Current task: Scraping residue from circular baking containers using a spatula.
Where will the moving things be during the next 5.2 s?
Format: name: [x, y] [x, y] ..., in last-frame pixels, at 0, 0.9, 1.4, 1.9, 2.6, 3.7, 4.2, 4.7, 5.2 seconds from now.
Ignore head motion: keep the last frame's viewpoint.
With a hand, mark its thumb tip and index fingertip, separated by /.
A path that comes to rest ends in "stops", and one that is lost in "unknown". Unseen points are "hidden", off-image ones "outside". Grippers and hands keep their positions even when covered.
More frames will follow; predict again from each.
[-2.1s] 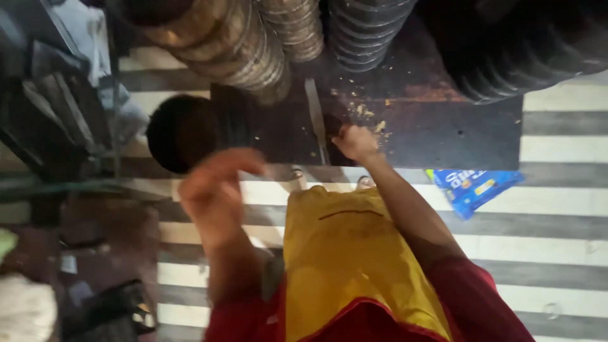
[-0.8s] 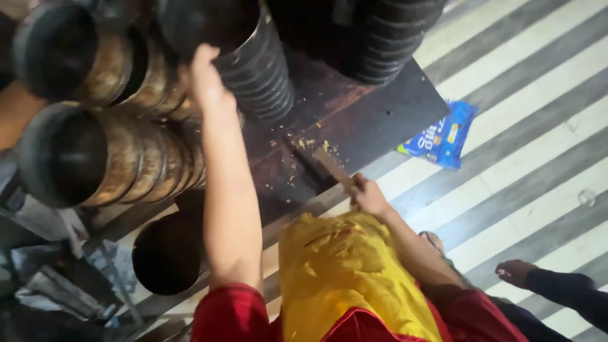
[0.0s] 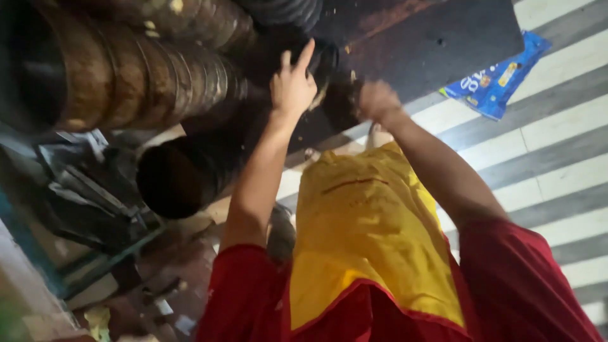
metal spatula: hidden hidden [326, 117] [333, 104] [343, 83] [373, 92] hidden hidden hidden
round black baking pan: [315, 65] [319, 62] [322, 63] [320, 70] [318, 81] [315, 90] [317, 75] [318, 81] [313, 87]
left hand: [307, 75]/[311, 38] [308, 71]/[316, 35] [310, 73]/[320, 39] [306, 82]/[317, 50] [308, 80]/[301, 45] [309, 102]/[300, 71] [315, 80]/[314, 53] [314, 86]/[311, 53] [312, 105]/[295, 74]
right hand: [362, 90]/[362, 73] [345, 124]/[347, 122] [344, 122]/[346, 123] [348, 110]/[357, 95] [347, 106]/[350, 96] [363, 103]/[362, 106] [356, 121]/[358, 106] [354, 104]/[356, 92] [349, 111]/[354, 92]

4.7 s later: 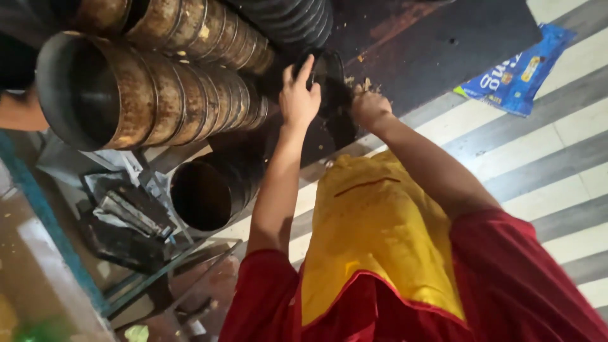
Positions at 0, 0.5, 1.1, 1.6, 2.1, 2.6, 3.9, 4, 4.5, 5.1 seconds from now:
metal spatula: hidden hidden [371, 105] [344, 99] [351, 100] [384, 86] [418, 94] [412, 88] [372, 109] [372, 109]
round black baking pan: [323, 82] [318, 88] [300, 85] [301, 120] [296, 127] [308, 89] outside outside hidden hidden
left hand: [318, 87]/[313, 55] [318, 106]/[299, 77] [303, 104]/[288, 105] [284, 128]/[268, 121] [282, 137]/[267, 129] [291, 107]/[271, 101] unknown
right hand: [360, 102]/[361, 90] [355, 109]/[358, 90] [363, 118]/[361, 116] [362, 113]/[364, 104] [361, 114]/[365, 105] [372, 98]/[376, 104] [422, 109]/[425, 107] [413, 99]/[416, 95] [417, 59]/[428, 36] [407, 28]/[406, 12]

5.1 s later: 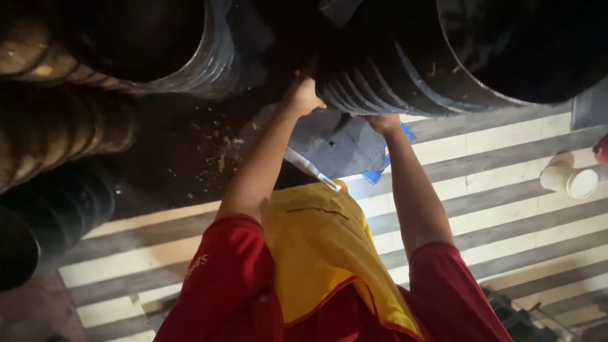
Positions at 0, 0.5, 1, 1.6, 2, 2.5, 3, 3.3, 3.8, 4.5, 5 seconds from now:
stack of black baking pans: [418, 62] [418, 73] [417, 73] [420, 69] [424, 67] [426, 70] [428, 73] [424, 73] [420, 70] [430, 68] [429, 68]
left hand: [325, 109]/[313, 60] [330, 108]/[320, 51] [337, 107]/[332, 49] [342, 101]/[338, 50] [341, 100]/[335, 48] [349, 102]/[339, 32] [351, 101]/[341, 29] [352, 98]/[344, 32] [350, 99]/[341, 33] [362, 97]/[349, 17] [372, 89]/[359, 4]
right hand: [352, 116]/[354, 104] [365, 124]/[368, 103] [368, 113]/[374, 94] [378, 116]/[384, 89] [378, 115]/[385, 86] [385, 116]/[393, 81] [396, 116]/[409, 73] [394, 118]/[411, 70] [390, 118]/[406, 70] [409, 112]/[438, 56] [420, 107]/[463, 38]

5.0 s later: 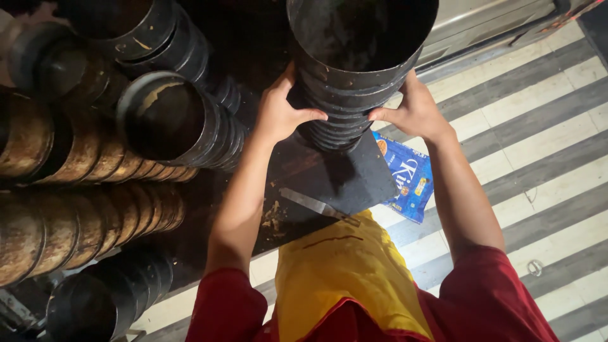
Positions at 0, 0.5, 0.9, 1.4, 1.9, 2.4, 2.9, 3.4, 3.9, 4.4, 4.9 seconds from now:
metal spatula: [318, 206] [318, 206] [318, 206] [318, 206] [318, 206] [262, 226] [290, 189] [276, 181] [271, 174] hidden hidden
stack of black baking pans: [347, 87] [348, 84] [350, 80] [373, 81] [378, 66] [288, 117] [288, 117] hidden hidden hidden hidden
round black baking pan: [163, 119] [163, 119] [163, 119] [163, 119] [163, 119] [163, 119] [174, 198] [260, 191] [256, 178] stops
left hand: [326, 116]/[293, 55] [325, 107]/[289, 40] [321, 102]/[286, 42] [307, 123]/[318, 123] [310, 118]/[311, 126] [131, 206]/[129, 193] [189, 222]/[168, 202] [261, 175]/[263, 161] [245, 184]/[245, 164] [249, 195]/[242, 168] [250, 188]/[247, 165]
right hand: [369, 119]/[386, 55] [375, 109]/[403, 30] [383, 105]/[413, 33] [373, 124]/[357, 124] [374, 120]/[360, 120] [303, 214]/[314, 205] [325, 200]/[330, 193] [294, 199]/[289, 185] [282, 201]/[282, 193] [286, 195]/[287, 184] [286, 199]/[286, 192]

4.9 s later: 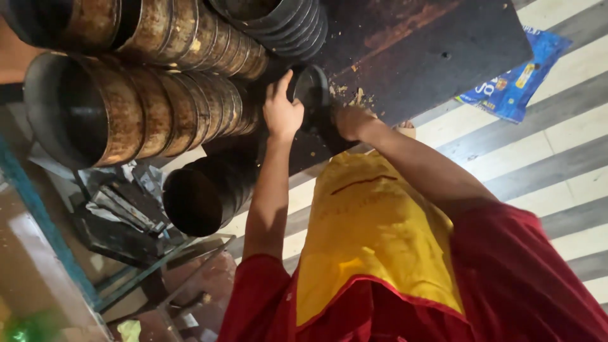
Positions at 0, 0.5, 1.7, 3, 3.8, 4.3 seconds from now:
round black baking pan: [307, 93] [303, 98] [307, 76] [309, 80] [309, 87] [299, 83]
left hand: [297, 98]/[292, 69] [295, 85]/[297, 56] [297, 91]/[290, 59] [299, 88]/[292, 63] [298, 97]/[289, 67] [297, 92]/[279, 83]
right hand: [340, 107]/[340, 99] [346, 108]/[350, 87] [346, 104]/[347, 96] [339, 115]/[336, 105] [346, 102]/[343, 86] [346, 105]/[343, 98]

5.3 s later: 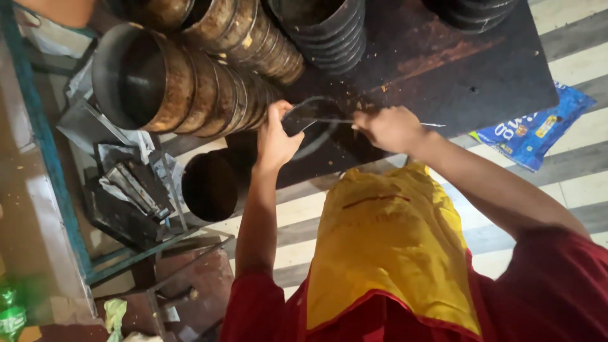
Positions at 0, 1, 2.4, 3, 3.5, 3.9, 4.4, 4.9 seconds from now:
metal spatula: [344, 122] [328, 142] [521, 126] [479, 135] [378, 120] [369, 136] [363, 140] [362, 127]
round black baking pan: [312, 128] [303, 125] [506, 87] [527, 48] stops
round black baking pan: [312, 11] [312, 11] [312, 11] [325, 88] [351, 85] [356, 87] [357, 85] [353, 103]
left hand: [301, 131]/[287, 107] [316, 143]/[325, 141] [379, 96]/[374, 87] [296, 107]/[272, 82] [346, 96]/[349, 65] [345, 89]/[352, 58] [343, 91]/[351, 58] [347, 92]/[345, 71]
right hand: [373, 129]/[365, 116] [345, 147]/[353, 147] [502, 121]/[495, 128] [487, 130]/[483, 130] [382, 130]/[393, 119] [382, 147]/[384, 143] [376, 147]/[368, 131] [371, 132]/[370, 120]

